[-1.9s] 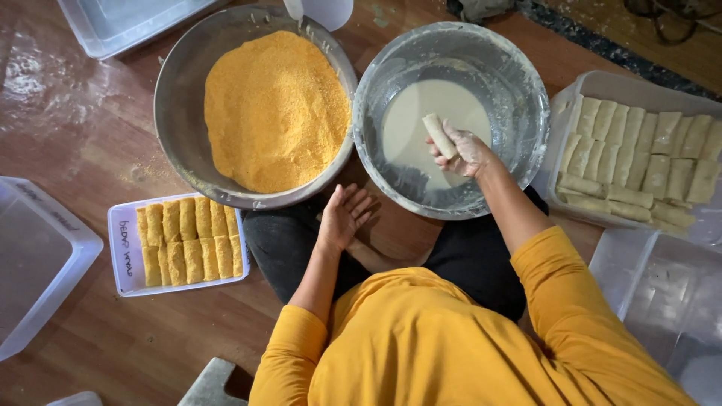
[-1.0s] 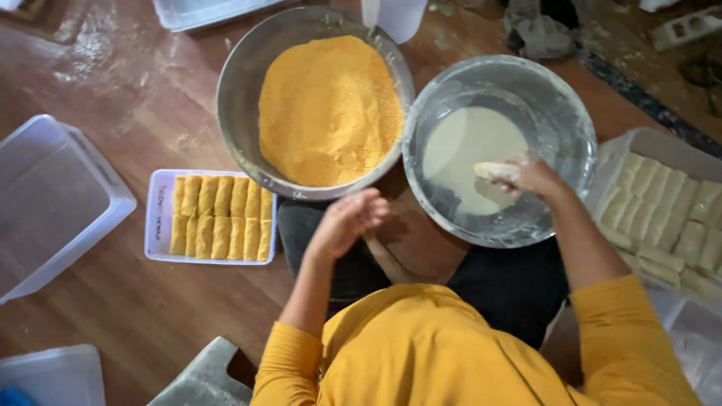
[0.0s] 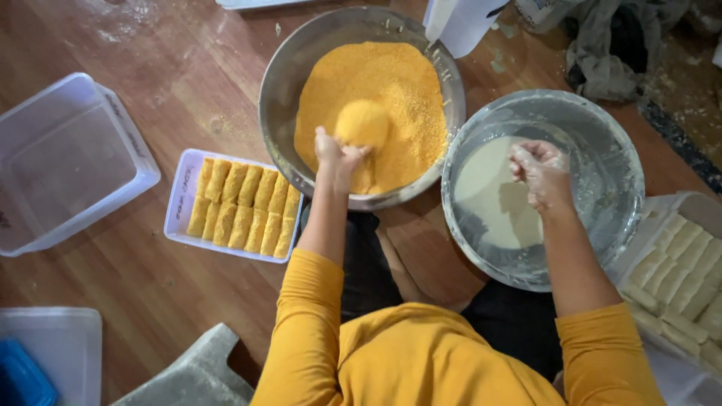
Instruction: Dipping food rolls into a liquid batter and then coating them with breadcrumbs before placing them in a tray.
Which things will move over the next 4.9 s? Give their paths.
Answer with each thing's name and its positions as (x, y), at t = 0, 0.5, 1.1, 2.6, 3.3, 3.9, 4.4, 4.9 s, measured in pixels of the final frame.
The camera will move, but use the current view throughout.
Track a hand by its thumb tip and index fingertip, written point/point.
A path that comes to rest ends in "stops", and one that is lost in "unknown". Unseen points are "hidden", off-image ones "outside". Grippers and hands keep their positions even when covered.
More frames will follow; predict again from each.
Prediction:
food roll: (379, 131) (379, 131) (379, 131) (167, 181) hidden hidden hidden hidden
left hand: (313, 125)/(339, 133) (350, 112)/(347, 114) (368, 120)/(351, 126) (183, 174)/(185, 175) (228, 186)/(225, 178) (463, 240)/(464, 226) (522, 285)/(536, 279) (534, 282)/(547, 277)
right hand: (516, 148)/(519, 149) (540, 192)/(544, 195) (538, 202)/(541, 203) (493, 207)/(491, 204) (527, 206)/(530, 200) outside outside outside

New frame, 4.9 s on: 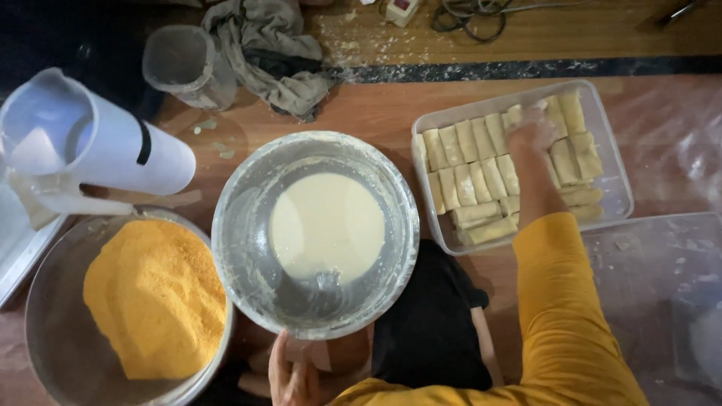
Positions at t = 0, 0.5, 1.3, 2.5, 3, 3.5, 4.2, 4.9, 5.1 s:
food roll: (530, 120) (348, 230) (269, 302) (287, 273) (301, 248) (124, 363) (131, 345) (137, 330) (153, 340)
left hand: (309, 359)/(311, 347) (278, 383)/(271, 369) (263, 388)/(261, 381) (268, 389)/(267, 379) outside (55, 358)/(50, 350) (42, 361)/(84, 354) (145, 343)/(144, 328) (111, 332)/(100, 342)
right hand: (525, 128)/(544, 107) (346, 234)/(349, 221) (272, 290)/(260, 289) (278, 262)/(274, 262) (306, 248)/(304, 232) (151, 298)/(151, 298) (272, 248)/(275, 245) (284, 255)/(289, 251) (289, 251)/(292, 248)

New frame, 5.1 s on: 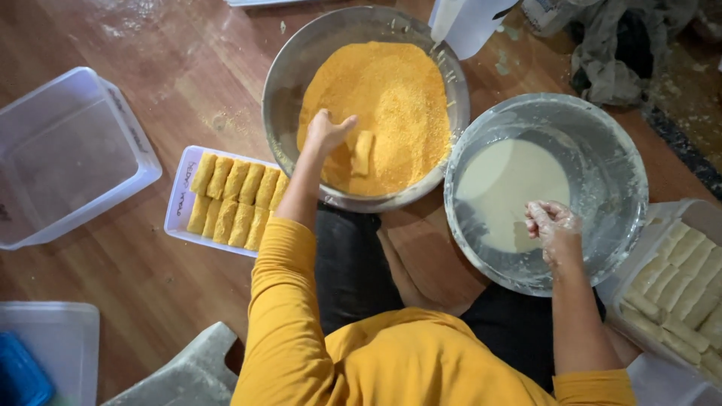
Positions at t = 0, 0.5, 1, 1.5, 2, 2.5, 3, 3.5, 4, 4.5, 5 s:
food roll: (362, 153) (355, 135) (339, 131) (182, 218) (197, 214) (199, 211) hidden hidden hidden hidden (237, 208)
food roll: hidden hidden hidden hidden hidden hidden hidden hidden outside outside (675, 224)
left hand: (357, 120)/(332, 117) (359, 160)/(361, 136) (350, 135)/(346, 126) (196, 196)/(186, 190) (207, 215)/(196, 208) (199, 207)/(200, 208) (288, 199)/(261, 186) (473, 284)/(488, 273) (463, 279)/(476, 267) (470, 279)/(490, 262) (456, 268)/(471, 262)
right hand: (534, 206)/(533, 205) (526, 208)/(525, 208) (506, 200)/(505, 199) (496, 200)/(493, 199) (495, 197)/(492, 194) (496, 198)/(496, 199) (571, 205)/(567, 204) outside outside outside (655, 225)/(661, 223)

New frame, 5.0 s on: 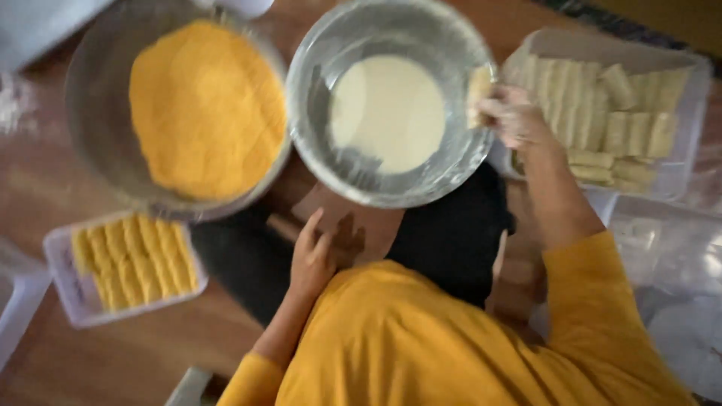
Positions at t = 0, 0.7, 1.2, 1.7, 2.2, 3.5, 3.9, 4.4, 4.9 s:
food roll: (479, 97) (339, 152) (341, 146) (355, 138) (363, 130) (168, 165) (168, 165) (177, 153) (185, 142)
left hand: (327, 243)/(335, 230) (321, 243)/(326, 233) (316, 247)/(319, 235) (311, 247)/(315, 235) (307, 247)/(313, 234) (177, 181)/(210, 171) (189, 166)/(213, 168) (153, 128)/(144, 144) (200, 153)/(169, 132)
right hand: (477, 103)/(482, 97) (342, 156)/(346, 152) (333, 108)/(328, 137) (356, 97)/(338, 112) (368, 98)/(353, 125) (249, 99)/(247, 95) (324, 87)/(320, 83) (343, 97)/(342, 95) (357, 109)/(357, 106)

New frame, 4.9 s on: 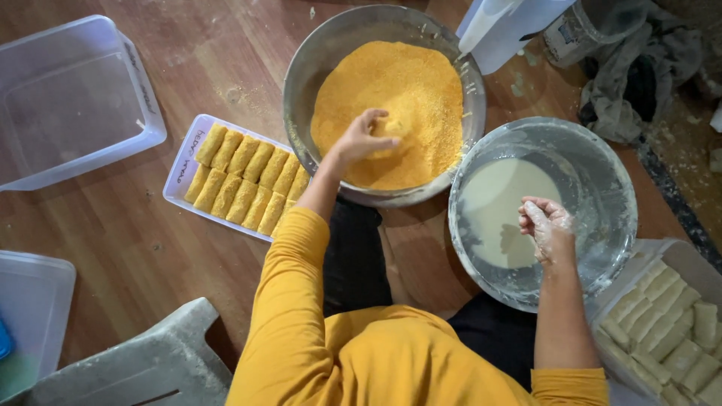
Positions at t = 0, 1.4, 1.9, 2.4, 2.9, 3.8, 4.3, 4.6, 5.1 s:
food roll: (387, 127) (306, 123) (185, 177) (184, 183) (183, 179) (191, 182) (260, 181) stops
food roll: (705, 326) (705, 326) (705, 326) (705, 326) (705, 326) (705, 326) (705, 326) (705, 326) (712, 350)
left hand: (395, 144)/(382, 112) (318, 136)/(318, 131) (191, 175)/(188, 170) (168, 158)/(194, 173) (176, 161)/(195, 170) (194, 178)/(192, 166) (428, 232)/(421, 233) (505, 295)/(511, 290) (495, 293)/(509, 282)
right hand: (528, 204)/(528, 201) (520, 215)/(517, 211) (510, 215)/(508, 211) (511, 214)/(508, 211) (510, 215)/(506, 211) (530, 219)/(527, 213) (585, 235)/(583, 231) outside outside

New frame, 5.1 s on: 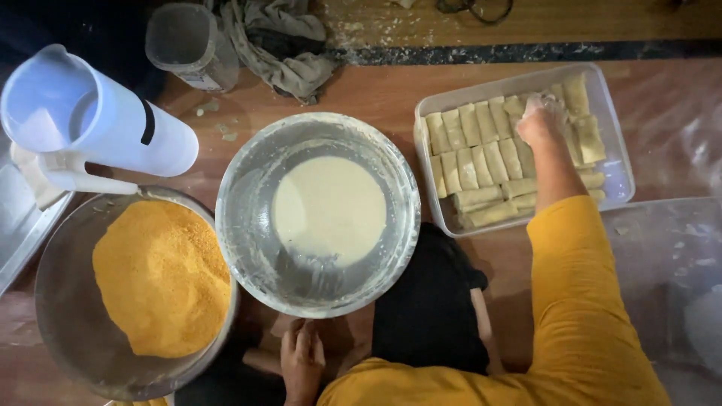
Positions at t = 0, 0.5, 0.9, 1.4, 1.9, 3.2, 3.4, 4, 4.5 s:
food roll: (538, 109) (521, 115) (336, 242) (281, 257) (273, 282) (303, 266) (293, 271) (299, 263) (305, 251)
left hand: (316, 339)/(312, 322) (313, 348)/(308, 324) (297, 339)/(295, 332) (292, 342)/(291, 336) (287, 345)/(288, 341) (294, 343)/(291, 339) (294, 342)/(290, 338) (293, 344)/(289, 340) (283, 350)/(279, 345)
right hand: (531, 121)/(533, 110) (517, 113)/(521, 110) (329, 249)/(336, 235) (286, 259)/(293, 253) (278, 280)/(267, 269) (284, 248)/(282, 264) (270, 262)/(283, 270) (285, 246)/(288, 251) (296, 264)/(290, 246)

